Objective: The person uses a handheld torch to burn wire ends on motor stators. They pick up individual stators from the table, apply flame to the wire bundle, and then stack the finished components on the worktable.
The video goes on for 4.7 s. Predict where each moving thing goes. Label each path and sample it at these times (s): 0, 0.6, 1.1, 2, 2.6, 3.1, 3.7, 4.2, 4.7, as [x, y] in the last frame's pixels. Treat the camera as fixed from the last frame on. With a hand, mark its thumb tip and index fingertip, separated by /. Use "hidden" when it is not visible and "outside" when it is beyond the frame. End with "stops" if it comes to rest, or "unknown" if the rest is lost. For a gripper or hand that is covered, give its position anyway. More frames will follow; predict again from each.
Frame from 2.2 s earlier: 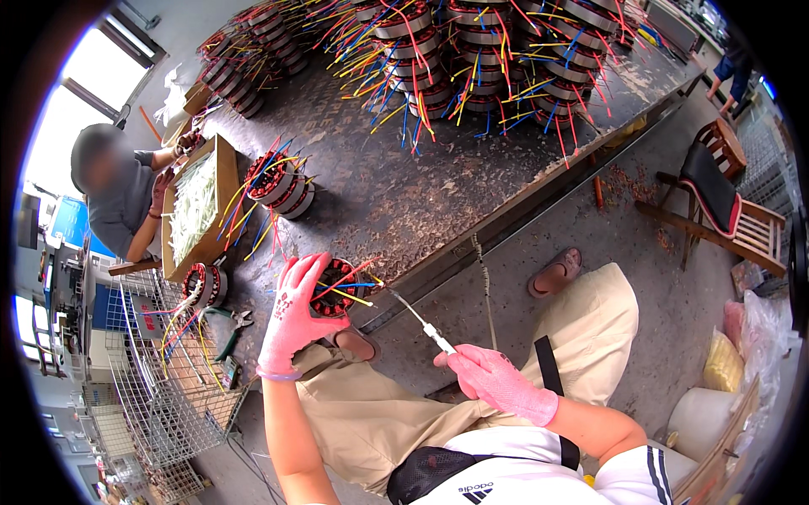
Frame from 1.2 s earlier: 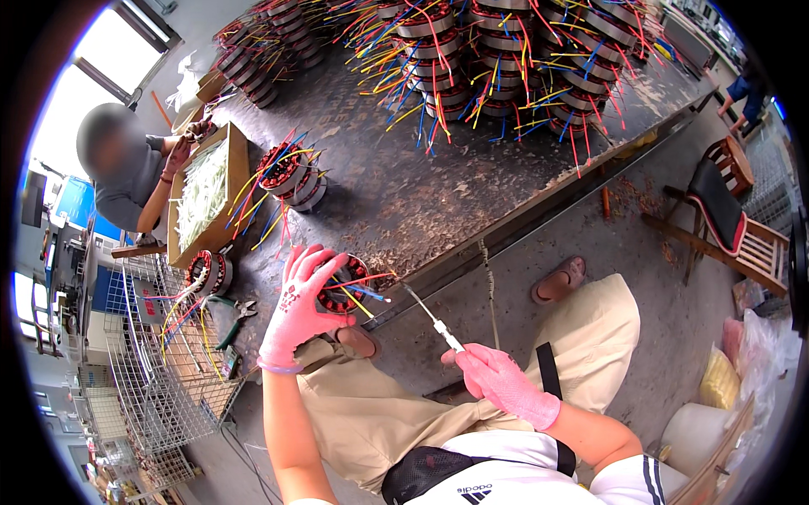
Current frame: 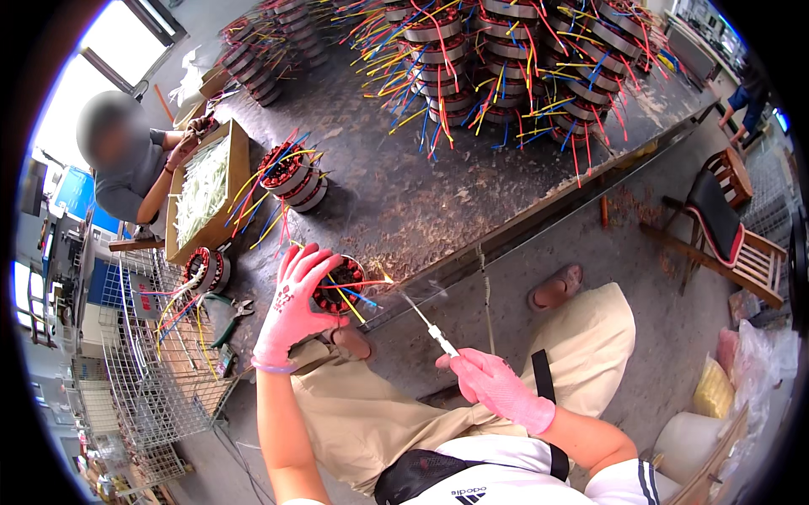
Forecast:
handheld gas torch: [440, 338] [438, 339] [437, 339] [437, 340] [436, 339] [437, 338] [435, 338] [447, 336] [501, 318]
motor stator with colored wires: [335, 284] [336, 284] [336, 284] [336, 285] [336, 284] hidden hidden [339, 286] [220, 215]
right hand: [453, 358]/[438, 368] [453, 360]/[436, 367] [452, 362]/[436, 369] [451, 362]/[437, 371] [450, 362]/[438, 372] [451, 361]/[438, 371] [449, 361]/[436, 371] [461, 359]/[445, 367] [515, 341]/[492, 346]

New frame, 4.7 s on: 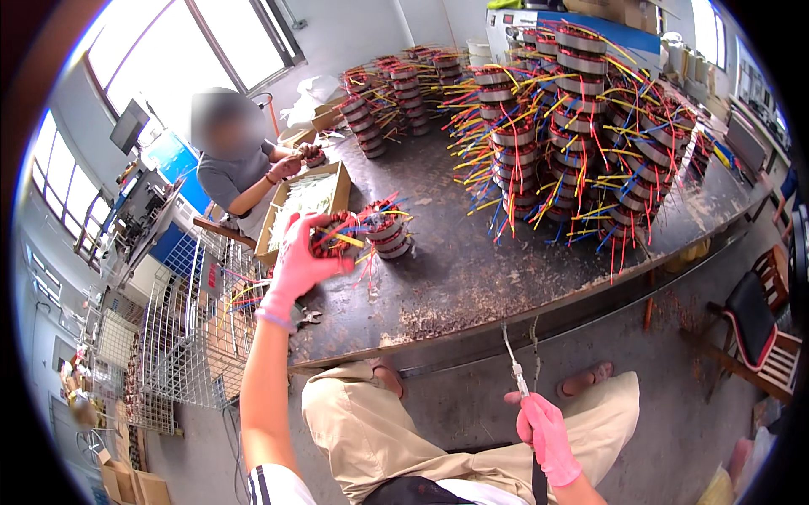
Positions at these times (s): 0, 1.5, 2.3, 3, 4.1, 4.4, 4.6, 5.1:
handheld gas torch: [520, 377] [527, 375] [539, 381] [527, 399] [530, 398] [555, 390] [590, 384] [643, 374]
motor stator with colored wires: [331, 237] [374, 209] stops
left hand: [345, 268]/[326, 221] [380, 222]/[358, 194] [382, 236]/[372, 215] [504, 387]/[527, 384] [506, 382]/[525, 387] [504, 346]/[523, 341] [501, 263]/[485, 236] [520, 209]/[506, 187]
right hand: [526, 398]/[507, 400] [533, 395]/[513, 397] [546, 404]/[523, 405] [544, 424]/[512, 427] [546, 424]/[513, 423] [567, 417]/[536, 415] [595, 412]/[567, 407] [646, 392]/[621, 389]

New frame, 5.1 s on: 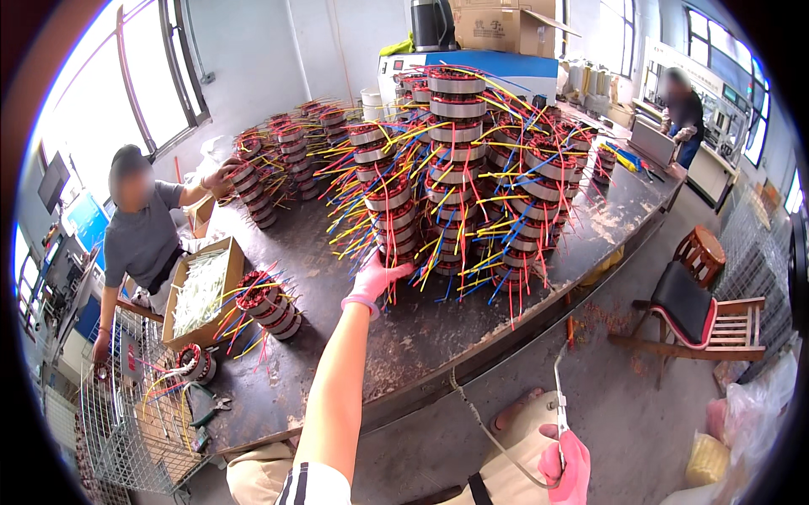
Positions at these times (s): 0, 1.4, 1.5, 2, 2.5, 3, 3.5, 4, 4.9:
handheld gas torch: [562, 412] [571, 406] [570, 404] [578, 401] [577, 413] [571, 426] [568, 423] [576, 421] [481, 457]
stack of wired motor stators: [396, 231] [390, 235] [389, 235] [387, 239] [384, 277] [405, 293] [419, 298] stops
motor stator with colored wires: [388, 193] [382, 199] [381, 198] [378, 202] [372, 234] [396, 246] [409, 247] [409, 247] [297, 397]
left hand: [408, 267]/[393, 245] [407, 271]/[388, 245] [409, 269]/[393, 243] [412, 274]/[395, 249] [405, 318]/[390, 272] [418, 336]/[410, 285] [391, 343]/[382, 304] [408, 280]/[386, 215] [308, 427]/[283, 367]
right hand: [569, 429]/[543, 430] [580, 428]/[552, 424] [580, 426]/[551, 423] [585, 422]/[558, 419] [581, 436]/[554, 434] [576, 450]/[550, 447] [572, 445]/[547, 443] [581, 442]/[552, 438] [495, 481]/[471, 484]

